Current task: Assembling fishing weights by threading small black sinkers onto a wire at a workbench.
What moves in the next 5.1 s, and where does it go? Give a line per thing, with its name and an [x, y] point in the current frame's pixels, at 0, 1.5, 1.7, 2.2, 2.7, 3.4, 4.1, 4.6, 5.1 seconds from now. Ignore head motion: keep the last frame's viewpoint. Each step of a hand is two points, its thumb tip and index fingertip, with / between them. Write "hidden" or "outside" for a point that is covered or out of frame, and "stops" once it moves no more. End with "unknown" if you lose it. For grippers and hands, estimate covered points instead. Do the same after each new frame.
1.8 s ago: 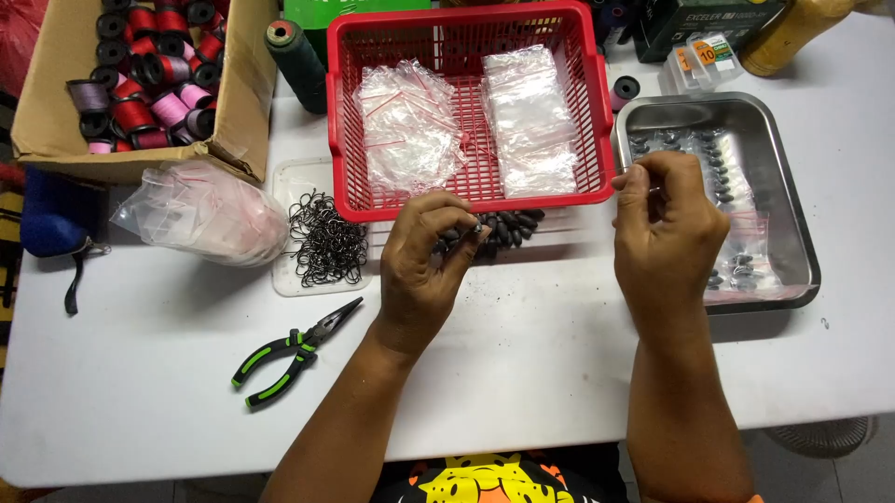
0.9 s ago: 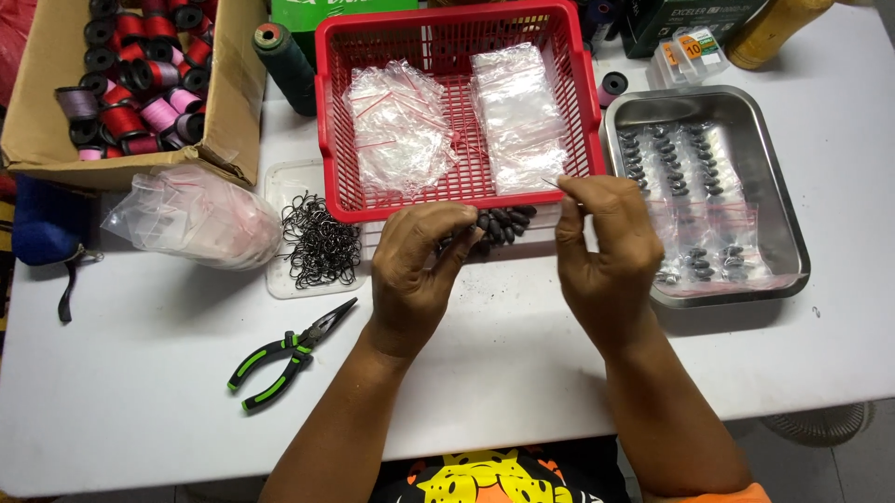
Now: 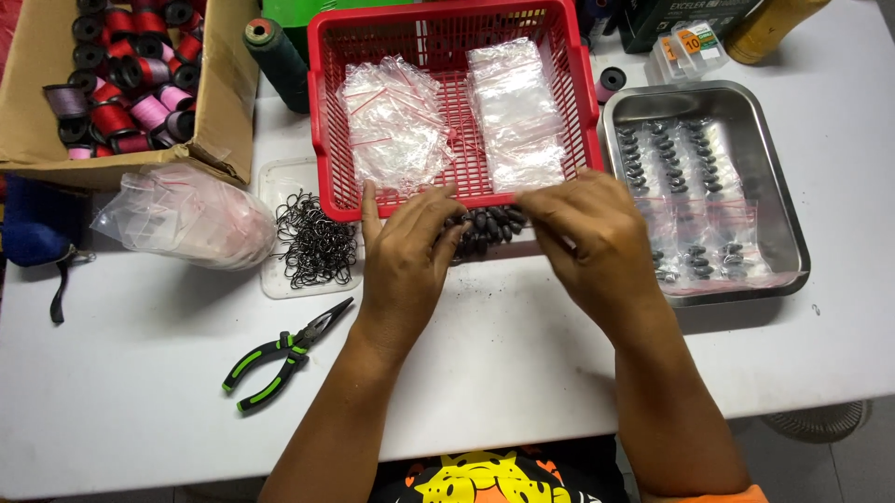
small black sinker: [460, 221] [472, 227] [478, 229] [479, 229] [482, 235] [476, 235] [481, 229] [483, 234] [476, 240]
thin metal wire: hidden [511, 193] [513, 192] [515, 208] [519, 231] stops
left hand: [467, 226]/[462, 212] [481, 235]/[470, 224] [486, 236]/[478, 224] [484, 239]/[483, 223] [487, 242]/[483, 229] [487, 239]/[474, 230] [485, 238]/[484, 218] [494, 242]/[487, 221] [495, 243]/[481, 231]
right hand: [528, 213]/[516, 205] [524, 211]/[516, 199] [527, 208]/[519, 198] [541, 239]/[525, 221] [537, 245]/[518, 232] [541, 246]/[522, 233] [549, 242]/[529, 227] stops

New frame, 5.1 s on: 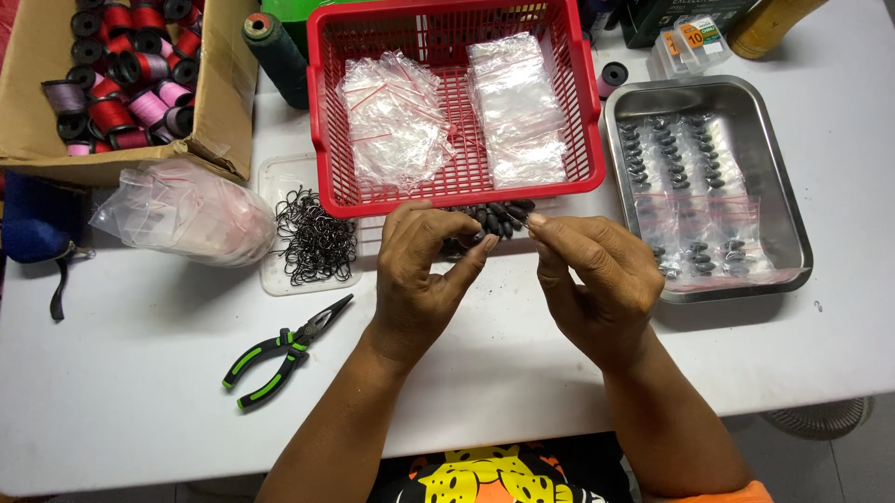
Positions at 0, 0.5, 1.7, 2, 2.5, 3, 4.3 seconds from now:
small black sinker: [477, 236] [468, 217] [477, 231] [475, 242] [473, 256] [482, 259] [494, 239]
left hand: [495, 239]/[482, 228] [473, 225]/[462, 220] [489, 233]/[478, 219] [494, 239]/[471, 237] [503, 247]/[465, 257] [512, 257]/[480, 259] [498, 246]/[500, 233]

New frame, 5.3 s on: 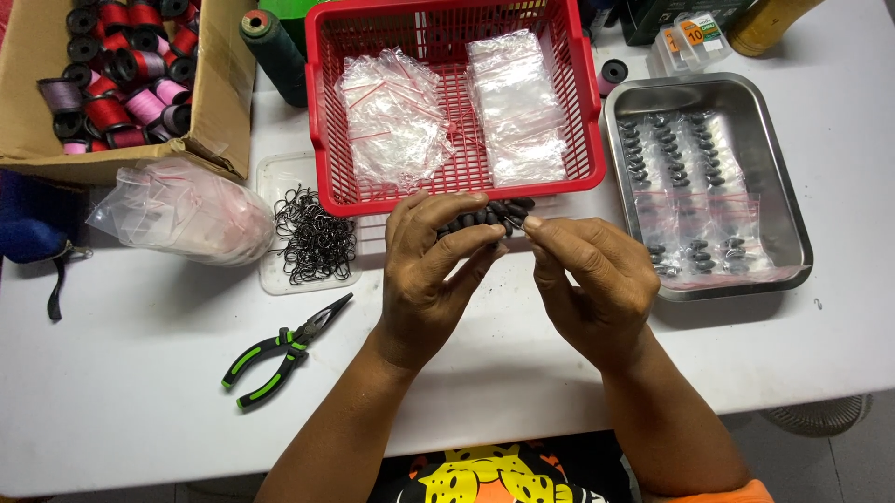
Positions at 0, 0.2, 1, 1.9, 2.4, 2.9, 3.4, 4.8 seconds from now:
thin metal wire: [520, 222] [520, 223] [533, 226] [523, 231] [547, 200] [540, 200] [527, 265] [511, 260]
right hand: [541, 243]/[522, 223] [541, 239]/[522, 223] [568, 232]/[548, 218] [549, 233]/[531, 219] [537, 206]/[530, 189] [529, 202]/[524, 196] [515, 209]/[516, 218] [512, 215]/[512, 227]

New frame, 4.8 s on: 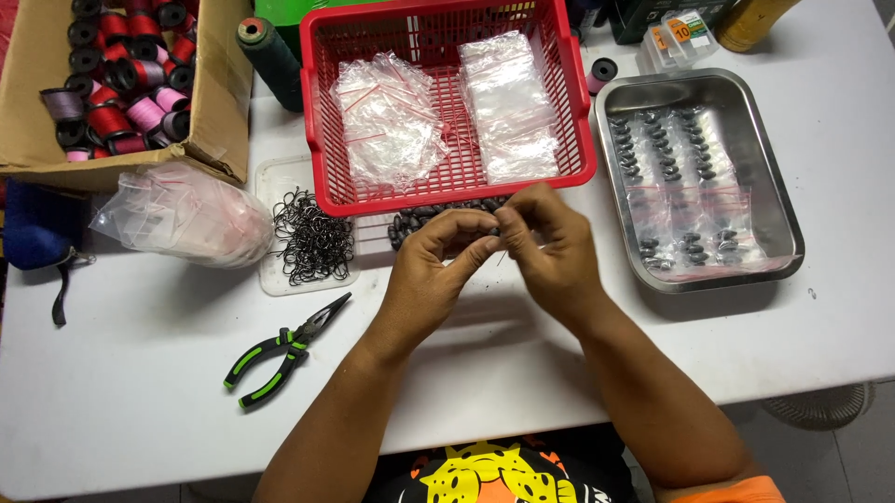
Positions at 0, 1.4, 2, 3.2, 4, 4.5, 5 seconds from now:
right hand: [503, 210]/[504, 222] [508, 203]/[508, 218] [507, 206]/[506, 224] [524, 199]/[527, 227] [530, 193]/[521, 216] [512, 207]/[510, 229] [506, 206]/[507, 227]

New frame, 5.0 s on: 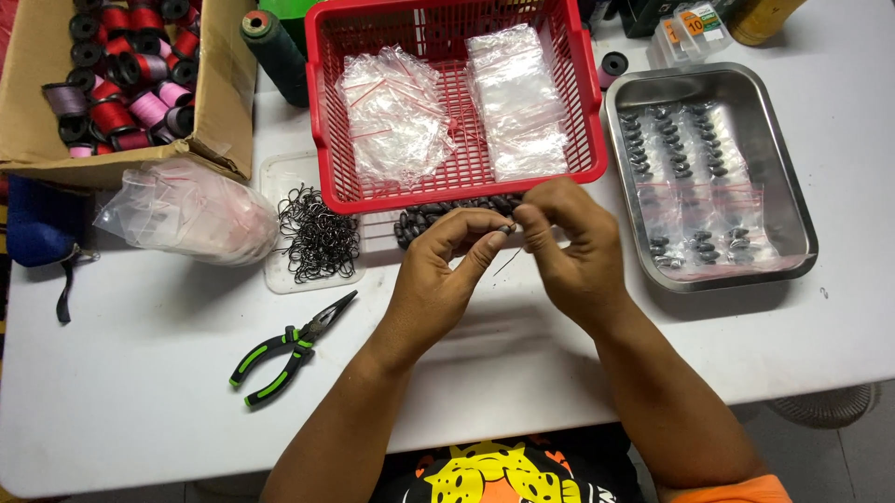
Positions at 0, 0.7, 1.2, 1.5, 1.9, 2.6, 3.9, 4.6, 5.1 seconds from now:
right hand: [518, 204]/[518, 226] [526, 201]/[525, 224] [528, 199]/[524, 220] [543, 192]/[534, 213] [548, 188]/[540, 213] [546, 193]/[539, 213] [513, 207]/[511, 226] [516, 208]/[513, 230] [529, 199]/[525, 222]

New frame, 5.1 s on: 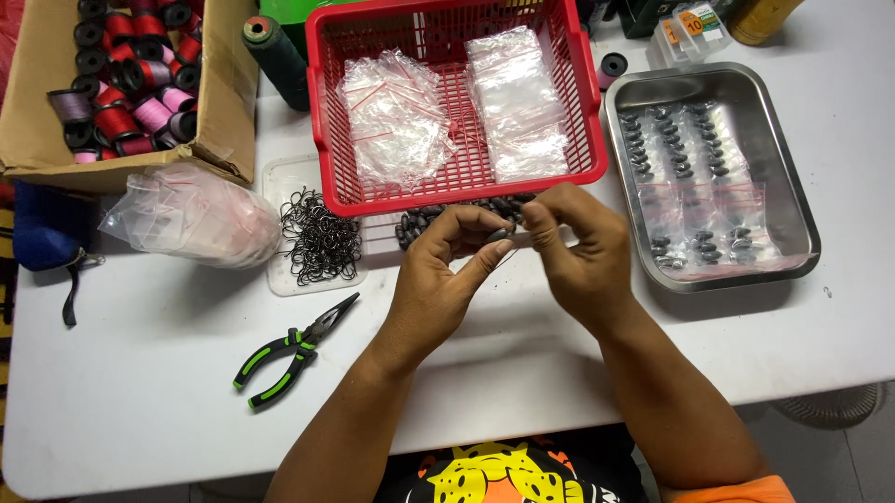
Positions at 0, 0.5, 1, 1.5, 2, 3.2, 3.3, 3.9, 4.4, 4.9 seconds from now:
right hand: [528, 201]/[525, 224] [521, 204]/[517, 231] [520, 204]/[517, 228] [523, 206]/[519, 227] [526, 202]/[522, 226] [531, 202]/[527, 224] [531, 203]/[527, 227] [528, 204]/[524, 224] [527, 207]/[523, 230] [504, 220]/[500, 240]

